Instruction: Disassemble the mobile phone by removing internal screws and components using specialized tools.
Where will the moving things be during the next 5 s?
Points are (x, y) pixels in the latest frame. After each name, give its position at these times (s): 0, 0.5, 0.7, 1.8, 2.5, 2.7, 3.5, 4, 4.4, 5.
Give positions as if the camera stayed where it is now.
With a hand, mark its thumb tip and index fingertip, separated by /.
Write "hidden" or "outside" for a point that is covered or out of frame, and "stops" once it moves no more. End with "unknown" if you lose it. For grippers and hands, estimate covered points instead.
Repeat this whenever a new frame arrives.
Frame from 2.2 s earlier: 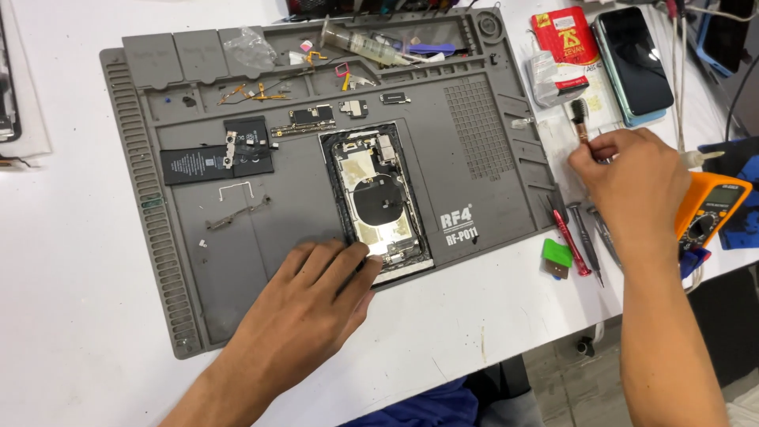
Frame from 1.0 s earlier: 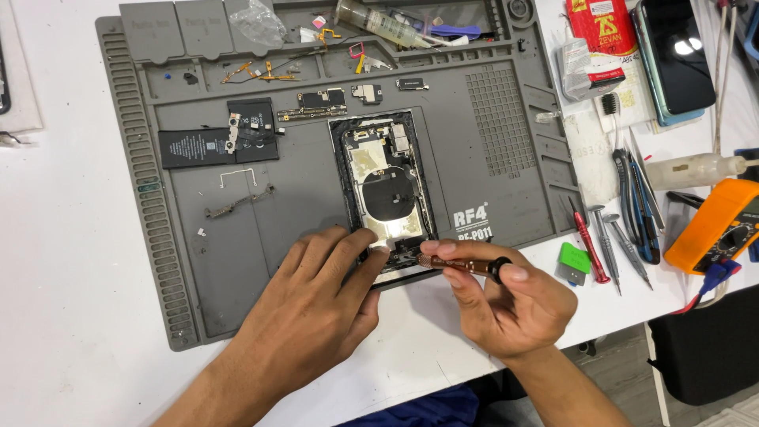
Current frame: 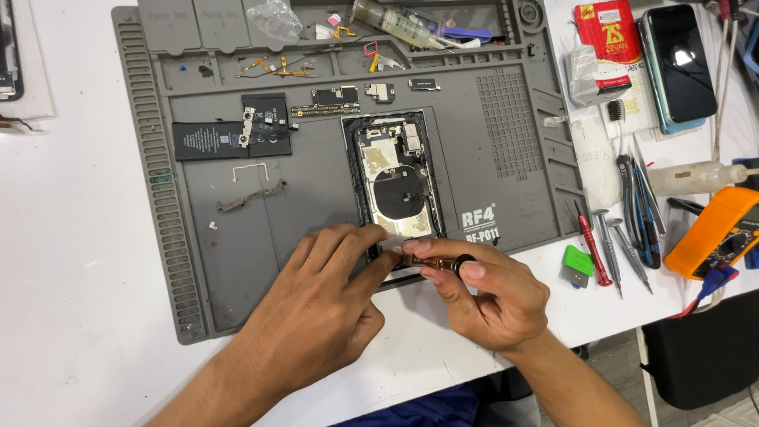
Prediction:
copper precision screwdriver with black cap: (436, 262) (424, 265) (428, 264) (420, 271) (422, 267) (417, 267) (409, 267) (416, 273) (427, 267) (430, 274)
left hand: (359, 294)/(392, 253) (357, 290)/(384, 250) (355, 287)/(384, 249) (348, 283)/(382, 248) (353, 283)/(385, 245) (350, 281)/(384, 245) (350, 284)/(384, 246) (348, 284)/(387, 248) (351, 280)/(386, 245) (354, 279)/(387, 245)
right hand: (434, 274)/(464, 267) (409, 276)/(450, 270) (409, 274)/(451, 262) (406, 275)/(442, 278) (408, 276)/(449, 274) (404, 274)/(439, 274) (389, 279)/(436, 280) (407, 288)/(444, 288) (424, 275)/(449, 275) (432, 285)/(453, 285)

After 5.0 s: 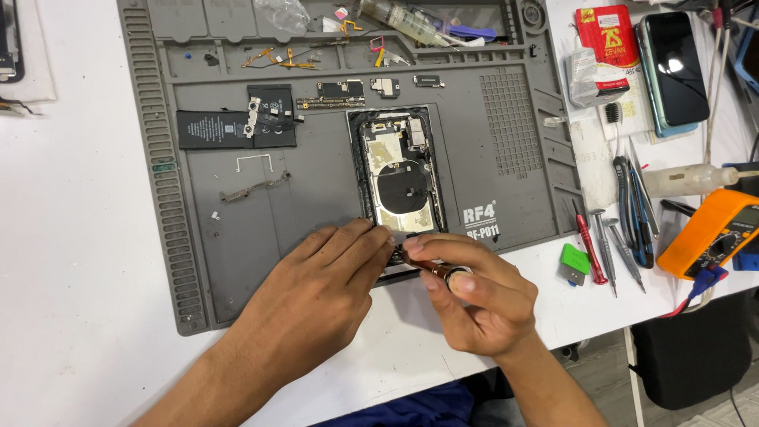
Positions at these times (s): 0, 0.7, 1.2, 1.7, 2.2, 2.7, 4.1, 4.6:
copper precision screwdriver with black cap: (434, 268) (433, 270) (434, 264) (443, 269) (429, 270) (445, 261) (549, 212) (592, 140)
left hand: (355, 274)/(389, 241) (362, 278)/(390, 243) (353, 276)/(390, 241) (362, 277)/(391, 242) (367, 273)/(391, 245) (364, 278)/(392, 242) (362, 284)/(391, 249) (494, 210)/(489, 182)
right hand: (435, 280)/(458, 278) (432, 278)/(463, 284) (423, 270)/(459, 271) (437, 274)/(473, 276) (426, 281)/(460, 287) (436, 268)/(473, 263) (545, 225)/(621, 207) (593, 141)/(642, 115)

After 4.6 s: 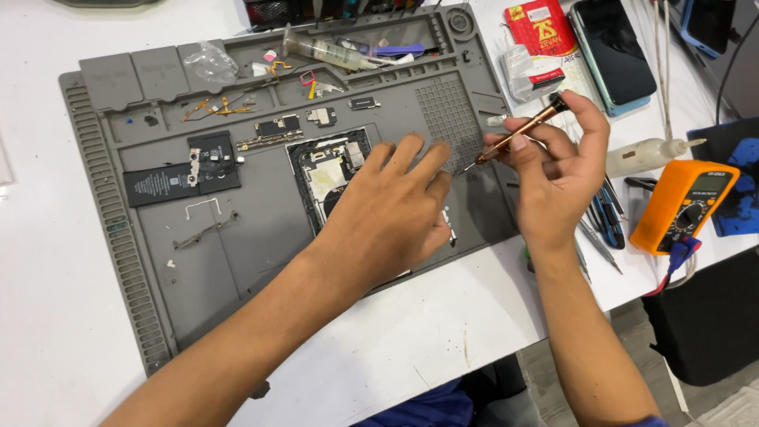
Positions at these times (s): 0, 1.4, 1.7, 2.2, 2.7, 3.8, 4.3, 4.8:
copper precision screwdriver with black cap: (519, 132) (515, 133) (519, 135) (483, 225) (413, 258) (408, 261) (400, 271) (418, 253)
left hand: (440, 212)/(432, 186) (449, 215)/(447, 178) (448, 222)/(449, 171) (410, 223)/(409, 218) (352, 294)/(374, 259) (345, 304)/(374, 261) (349, 278)/(364, 253) (350, 271)/(356, 247)
right hand: (520, 133)/(561, 101) (518, 134)/(556, 101) (522, 133)/(563, 102) (474, 237)/(530, 215) (413, 269)/(435, 251) (407, 269)/(426, 259) (389, 274)/(413, 275) (401, 265)/(445, 237)

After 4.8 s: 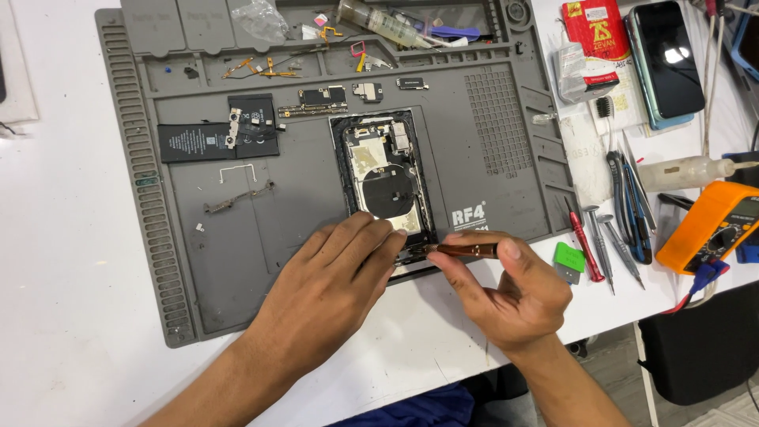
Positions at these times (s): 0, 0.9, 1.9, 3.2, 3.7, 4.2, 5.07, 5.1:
copper precision screwdriver with black cap: (464, 250) (442, 262) (450, 258) (438, 262) (444, 262) (441, 268) (449, 261) (449, 261)
right hand: (437, 260)/(505, 238) (428, 267)/(469, 268) (439, 271)/(487, 263) (427, 269)/(464, 272) (432, 267)/(469, 270) (425, 270)/(459, 276) (449, 272)/(478, 268) (451, 272)/(480, 266)

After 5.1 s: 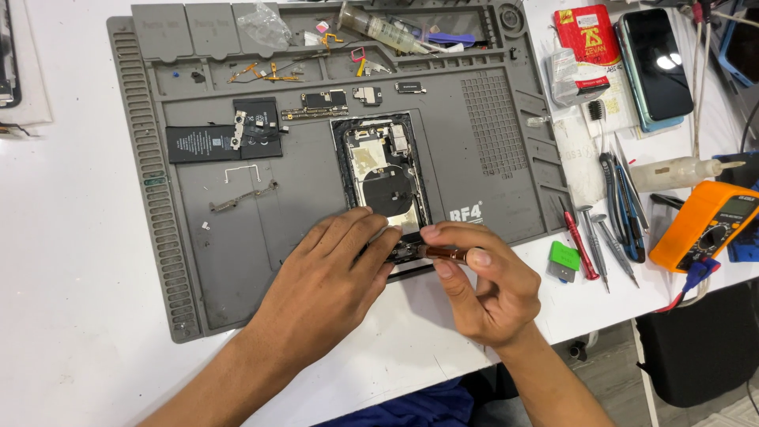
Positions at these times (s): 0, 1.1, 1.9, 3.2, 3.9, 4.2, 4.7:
copper precision screwdriver with black cap: (447, 254) (446, 251) (479, 235) (583, 146) (606, 150) (629, 172) (438, 264)
left hand: (389, 262)/(394, 232) (389, 263)/(395, 231) (391, 262)/(395, 230) (510, 230)/(504, 173) (510, 229)/(499, 177) (472, 230)/(495, 186) (348, 304)/(396, 258)
right hand: (450, 266)/(477, 257) (443, 261)/(469, 249) (471, 249)/(531, 220) (577, 151)/(636, 117) (595, 155)/(671, 126) (612, 179)/(708, 154) (429, 272)/(467, 266)

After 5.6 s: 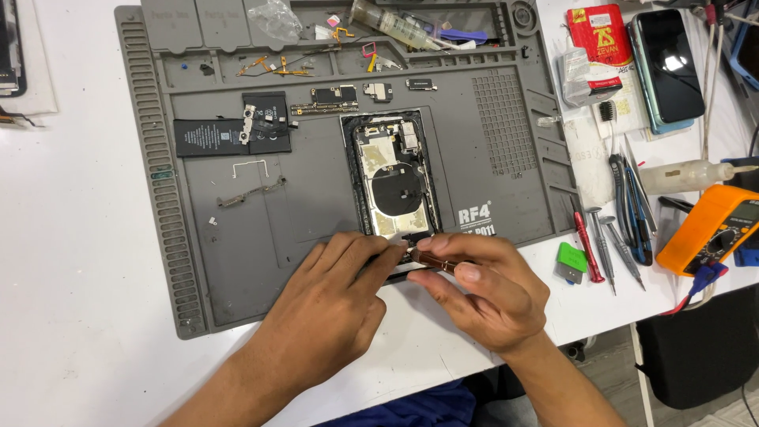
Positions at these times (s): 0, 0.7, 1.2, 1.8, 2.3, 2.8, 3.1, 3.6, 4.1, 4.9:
left hand: (367, 292)/(398, 245) (363, 277)/(386, 235) (365, 278)/(387, 236) (361, 276)/(386, 236) stops

